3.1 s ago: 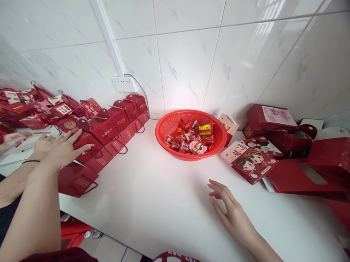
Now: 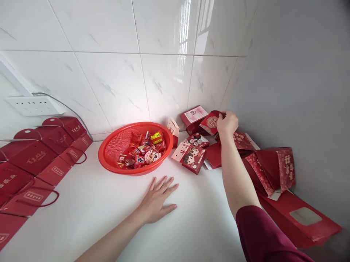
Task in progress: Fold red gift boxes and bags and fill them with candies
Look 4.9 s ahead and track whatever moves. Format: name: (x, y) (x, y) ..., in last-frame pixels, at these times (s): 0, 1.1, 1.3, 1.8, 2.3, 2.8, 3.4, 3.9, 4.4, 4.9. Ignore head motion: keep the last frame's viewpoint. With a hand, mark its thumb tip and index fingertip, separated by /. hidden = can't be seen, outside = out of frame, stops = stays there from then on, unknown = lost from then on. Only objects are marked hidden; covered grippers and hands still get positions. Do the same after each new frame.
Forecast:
small red gift box with gold rope handle: (212, 123) (158, 199) (157, 202) (164, 200) (164, 201) (165, 208) (166, 200) (168, 203) (168, 202) (168, 199)
left hand: (176, 206)/(179, 185) (141, 203)/(144, 202) (137, 198)/(134, 208) (153, 200)/(143, 217) (152, 203)/(144, 218) (159, 219)/(160, 212) (162, 216)/(161, 217) (165, 220)/(161, 220) (165, 219)/(163, 216) (169, 220)/(152, 178)
right hand: (221, 115)/(221, 113) (179, 189)/(178, 191) (182, 190)/(180, 187) (174, 193)/(183, 198) (173, 193)/(183, 204) (171, 217)/(169, 208) (173, 216)/(172, 214) (177, 191)/(167, 188) (166, 183)/(161, 184) (165, 181)/(161, 186)

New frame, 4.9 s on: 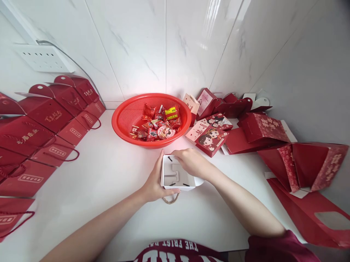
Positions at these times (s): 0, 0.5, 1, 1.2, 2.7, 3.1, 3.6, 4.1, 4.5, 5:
left hand: (179, 192)/(164, 151) (177, 192)/(162, 150) (175, 197)/(160, 150) (175, 197)/(161, 151) (173, 196)/(164, 151) stops
right hand: (177, 157)/(172, 161) (180, 128)/(180, 133) (156, 136)/(155, 139) (150, 142)/(150, 140) (152, 119)/(152, 122) (160, 117)/(157, 118) (166, 133)/(165, 133) (160, 120)/(160, 119) (164, 131)/(165, 128) (155, 120)/(159, 118)

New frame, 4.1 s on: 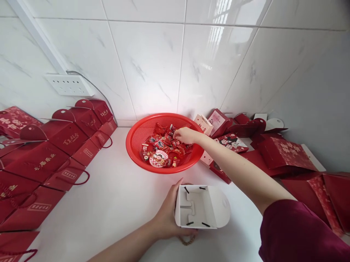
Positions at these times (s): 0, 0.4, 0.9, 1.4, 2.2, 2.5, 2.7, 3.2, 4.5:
right hand: (175, 140)/(174, 139) (178, 150)/(179, 147) (170, 141)/(174, 138) (170, 138)/(176, 139) (167, 129)/(170, 126) (169, 132)/(171, 129) (169, 134)/(171, 132) (173, 132)/(175, 130) (186, 146)/(188, 151)

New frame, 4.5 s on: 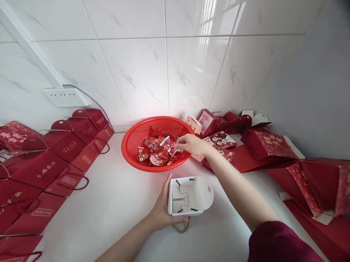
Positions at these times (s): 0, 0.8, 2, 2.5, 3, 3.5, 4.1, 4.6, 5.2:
red snack packet with white round print: (171, 149) (163, 143) (172, 148) (176, 150) (178, 151) (189, 159) (186, 195) (183, 209) (185, 206)
right hand: (176, 146)/(178, 151) (174, 146)/(173, 152) (179, 155)/(172, 150) (181, 147)/(180, 138) (181, 150)/(179, 137) (191, 158)/(185, 141) (189, 189)/(185, 189) (186, 200)/(184, 203) (194, 185)/(189, 192)

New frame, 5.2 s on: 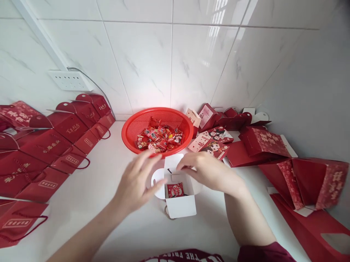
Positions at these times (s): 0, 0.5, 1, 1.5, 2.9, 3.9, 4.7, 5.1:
pink and gold candy packet: hidden hidden hidden hidden (179, 144) (176, 150) (176, 149) (175, 152)
left hand: (163, 177)/(162, 156) (156, 136)/(156, 126) (154, 126)/(154, 124) (155, 121)/(157, 118) (183, 148)/(181, 150) (177, 154)/(174, 160) (174, 150)/(174, 151) (173, 150)/(166, 158)
right hand: (185, 169)/(180, 175) (222, 141)/(227, 157) (213, 136)/(220, 148) (210, 135)/(214, 147) (183, 145)/(182, 145) (182, 149)/(183, 146) (176, 156)/(183, 156) (178, 152)/(181, 156)

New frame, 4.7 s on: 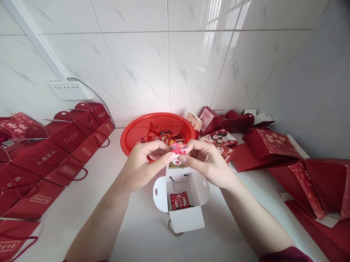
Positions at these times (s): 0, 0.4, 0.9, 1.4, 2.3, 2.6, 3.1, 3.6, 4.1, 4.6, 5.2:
pink and gold candy packet: (178, 154) (177, 158) (177, 153) (177, 158) (175, 190) (175, 186) stops
orange-red wrapped candy: hidden hidden hidden hidden hidden hidden hidden hidden (152, 120) (183, 162) (187, 186)
left hand: (176, 155)/(176, 157) (174, 156)/(167, 165) (176, 156)/(176, 156) (176, 158)/(173, 163) (168, 169)/(169, 172) (161, 156)/(163, 153) (152, 134)/(153, 135) (154, 138)/(154, 135) (156, 121)/(152, 128) (184, 168)/(179, 176) (187, 191)/(186, 199)
right hand: (178, 162)/(185, 162) (180, 157)/(184, 162) (180, 160)/(181, 158) (181, 158)/(184, 161) (185, 184)/(179, 192) (184, 181)/(179, 189) (196, 161)/(198, 170) (195, 155)/(199, 162) (198, 152)/(199, 158) (189, 173)/(190, 174) (194, 200)/(198, 198)

